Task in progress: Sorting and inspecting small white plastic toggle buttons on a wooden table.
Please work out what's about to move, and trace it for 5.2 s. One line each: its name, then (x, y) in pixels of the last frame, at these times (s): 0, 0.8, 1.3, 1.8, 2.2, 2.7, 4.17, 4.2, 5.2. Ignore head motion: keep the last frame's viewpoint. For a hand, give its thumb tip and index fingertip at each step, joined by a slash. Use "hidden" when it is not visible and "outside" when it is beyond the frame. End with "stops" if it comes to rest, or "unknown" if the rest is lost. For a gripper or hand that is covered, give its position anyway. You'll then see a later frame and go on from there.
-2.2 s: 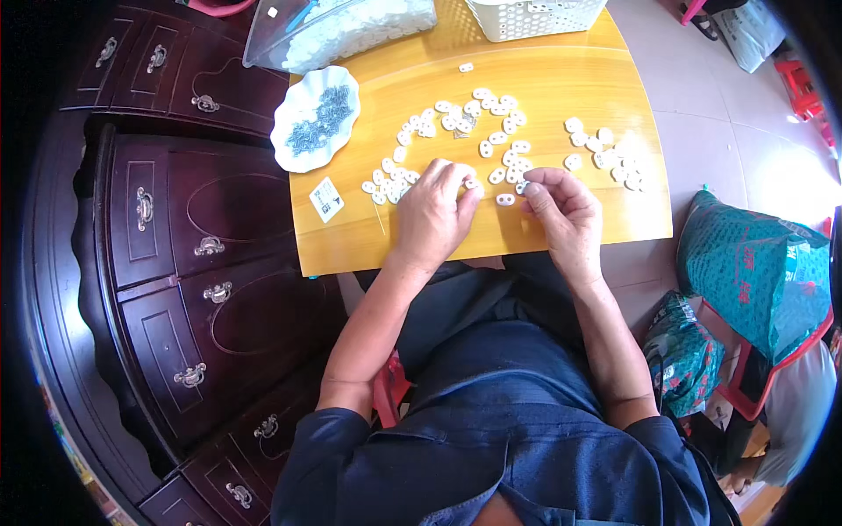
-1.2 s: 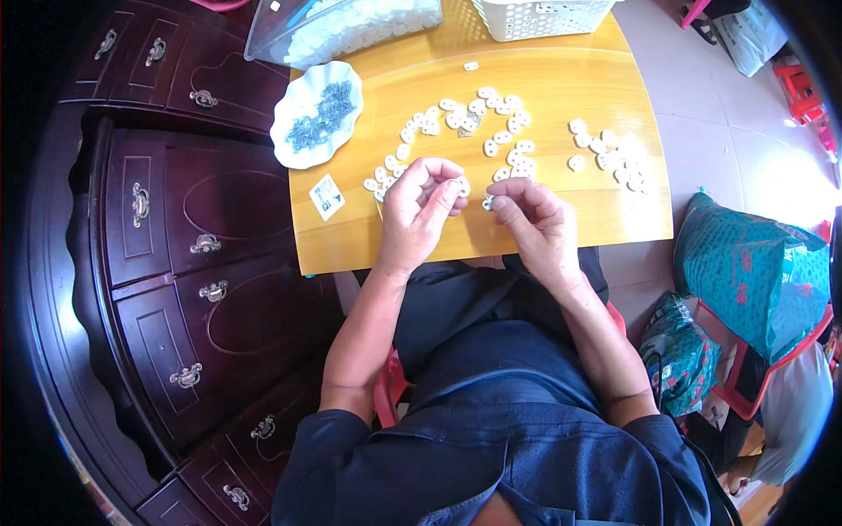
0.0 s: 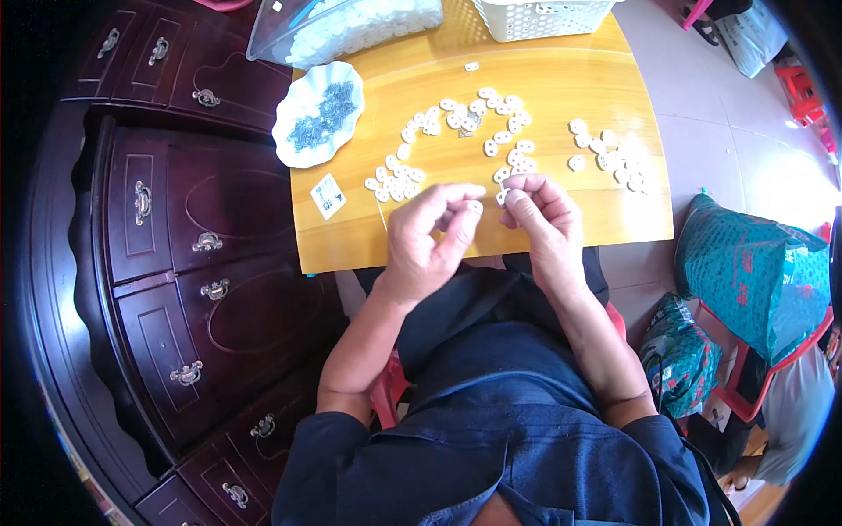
small white toggle plunger: (504, 195) (482, 216) (484, 216) (483, 215) (483, 214) (484, 215) hidden hidden hidden
left hand: (473, 209)/(475, 197) (465, 208)/(474, 190) (470, 210)/(479, 191) (467, 209)/(479, 194) (470, 207)/(479, 195) (475, 210)/(483, 196) (487, 224)/(487, 195) (487, 224)/(487, 195) (489, 214)/(491, 195)
right hand: (513, 193)/(507, 184) (489, 216)/(491, 202) (490, 215)/(492, 204) (489, 213)/(491, 203) (487, 212)/(491, 202) (491, 209)/(494, 201) (496, 202)/(480, 209) stops

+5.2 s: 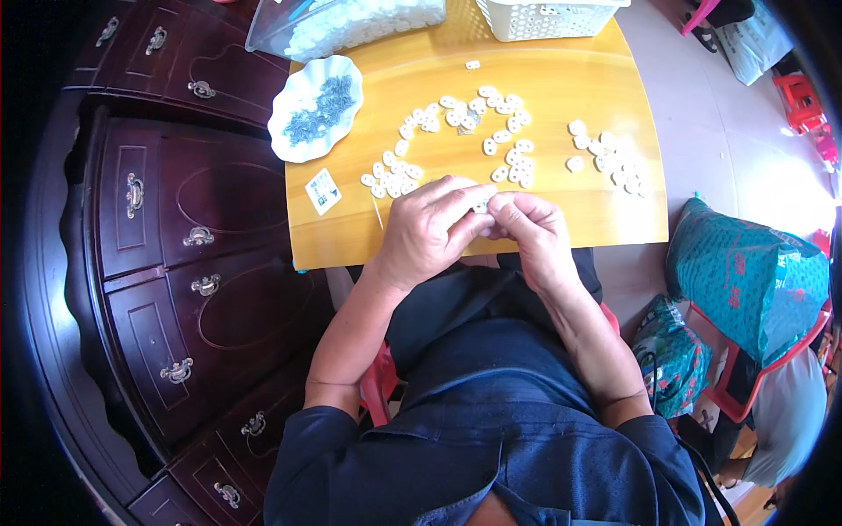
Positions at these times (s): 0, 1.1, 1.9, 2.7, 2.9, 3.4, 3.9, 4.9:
white oval toggle shell: (482, 206) (591, 160) stops
small white toggle plunger: hidden hidden (470, 176) (505, 199) (507, 199) (503, 227) (486, 260) (479, 269)
left hand: (486, 213)/(489, 194) (412, 123)/(405, 121) (462, 171)/(460, 173) (467, 152)/(468, 129) (465, 150)/(468, 133) (462, 147)/(455, 147) (462, 255)/(467, 252) (470, 268)/(472, 254)
right hand: (497, 202)/(482, 210) (599, 156)/(604, 165) (499, 203)/(502, 191) (517, 208)/(510, 194) (517, 206)/(508, 196) (507, 232)/(500, 220) (487, 264)/(483, 254) (482, 273)/(478, 262)

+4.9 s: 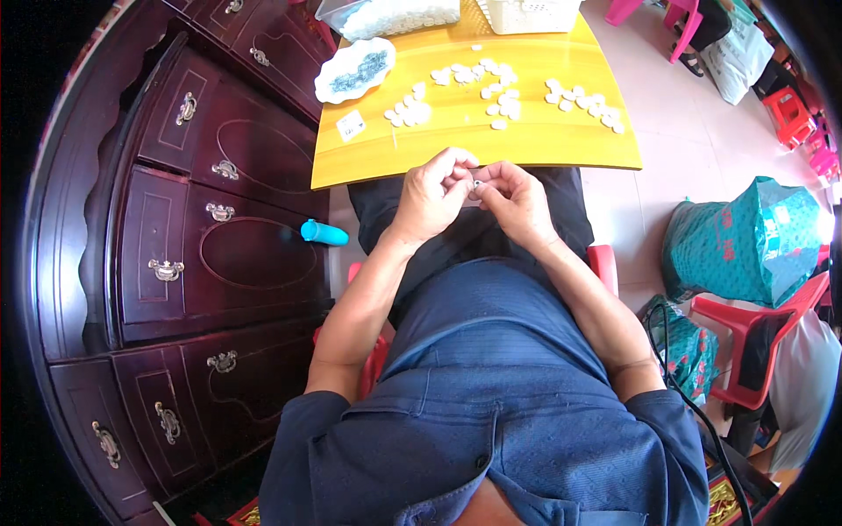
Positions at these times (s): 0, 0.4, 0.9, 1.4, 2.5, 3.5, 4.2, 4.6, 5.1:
white oval toggle shell: (418, 88) (418, 88) (405, 84) (402, 71) (460, 170) (456, 168) (468, 184) (475, 194) (453, 172)
small white toggle plunger: (476, 185) (483, 173) (485, 175) (481, 170) (473, 173) (478, 170) (506, 151) (496, 156) (472, 174)
left hand: (468, 178)/(470, 163) (446, 155)/(445, 132) (417, 84)/(411, 86) (415, 73)/(408, 77) (457, 177)/(462, 162) (457, 177)/(457, 160) (513, 207)/(510, 198) (477, 202)/(483, 187) (455, 182)/(454, 165)
right hand: (479, 187)/(476, 179) (483, 175)/(481, 171) (489, 175)/(487, 171) (482, 171)/(481, 168) (477, 175)/(474, 168) (482, 172)/(479, 166) (506, 154)/(505, 149) (497, 156)/(495, 153) (475, 176)/(470, 170)

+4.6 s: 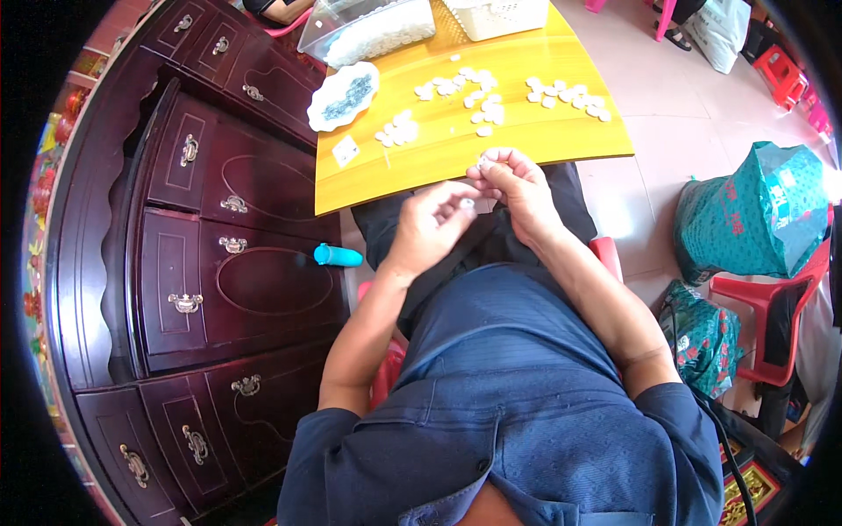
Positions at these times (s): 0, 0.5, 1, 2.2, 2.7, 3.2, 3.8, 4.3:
white oval toggle shell: (466, 204) (442, 185) (444, 187) (457, 183) (459, 190) (462, 190) (464, 185) (468, 182)
small white toggle plunger: (483, 163) (461, 185) (460, 188) hidden hidden hidden hidden hidden
left hand: (470, 211)/(474, 195) (446, 194)/(444, 178) (449, 197)/(448, 177) (464, 197)/(459, 164) (467, 195)/(461, 172) (467, 196)/(464, 177) (473, 191)/(470, 173) (472, 187)/(472, 173)
right hand: (483, 164)/(482, 160) (465, 186)/(460, 181) (463, 189)/(459, 183) (464, 180)/(457, 185) (471, 179)/(462, 186) (472, 180)/(464, 189) (474, 175)/(467, 186) (477, 173)/(469, 181)

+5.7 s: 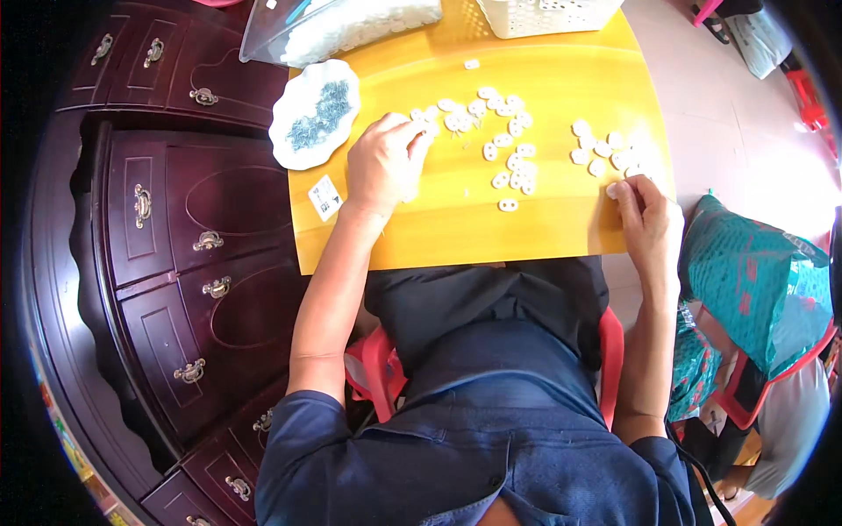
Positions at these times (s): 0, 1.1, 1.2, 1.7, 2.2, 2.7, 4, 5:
small white toggle plunger: hidden hidden hidden hidden (480, 240) (506, 219) (492, 239) (487, 243)
left hand: (426, 137)/(428, 133) (439, 133)/(429, 135) (438, 134)/(430, 133) (431, 154)/(429, 156) (461, 241)/(462, 222) (428, 233)/(426, 228) (468, 240)/(466, 220) (471, 241)/(474, 220)
right hand: (620, 186)/(622, 192) (519, 227)/(525, 225) (515, 227)/(522, 226) (499, 228)/(505, 226) (492, 235)/(488, 236) (518, 220)/(518, 219) (495, 243)/(485, 232) (491, 245)/(499, 229)

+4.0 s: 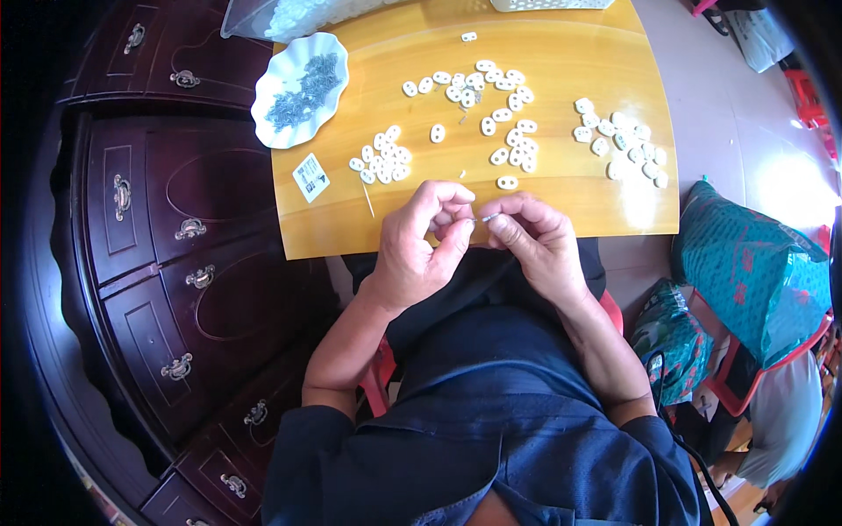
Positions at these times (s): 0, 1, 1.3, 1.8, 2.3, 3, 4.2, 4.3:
white oval toggle shell: (437, 133) (437, 133) (437, 133) (437, 133) (436, 132) hidden (476, 203) (476, 204)
tiny metal spring: (472, 218) (476, 226) (474, 229) (478, 219) (477, 218) (480, 212) (487, 207) (487, 208)
left hand: (465, 219)/(463, 198) (467, 220)/(471, 198) (463, 222)/(474, 203) (454, 208)/(464, 174) (434, 137)/(433, 123) (438, 150)/(436, 144) (470, 204)/(479, 190) (470, 204)/(479, 190)
right hand: (493, 222)/(483, 211) (488, 225)/(496, 208) (485, 230)/(498, 218) (489, 222)/(502, 211) (489, 222)/(496, 206) (493, 219)/(500, 203) (499, 212)/(507, 198) (499, 212)/(506, 199)

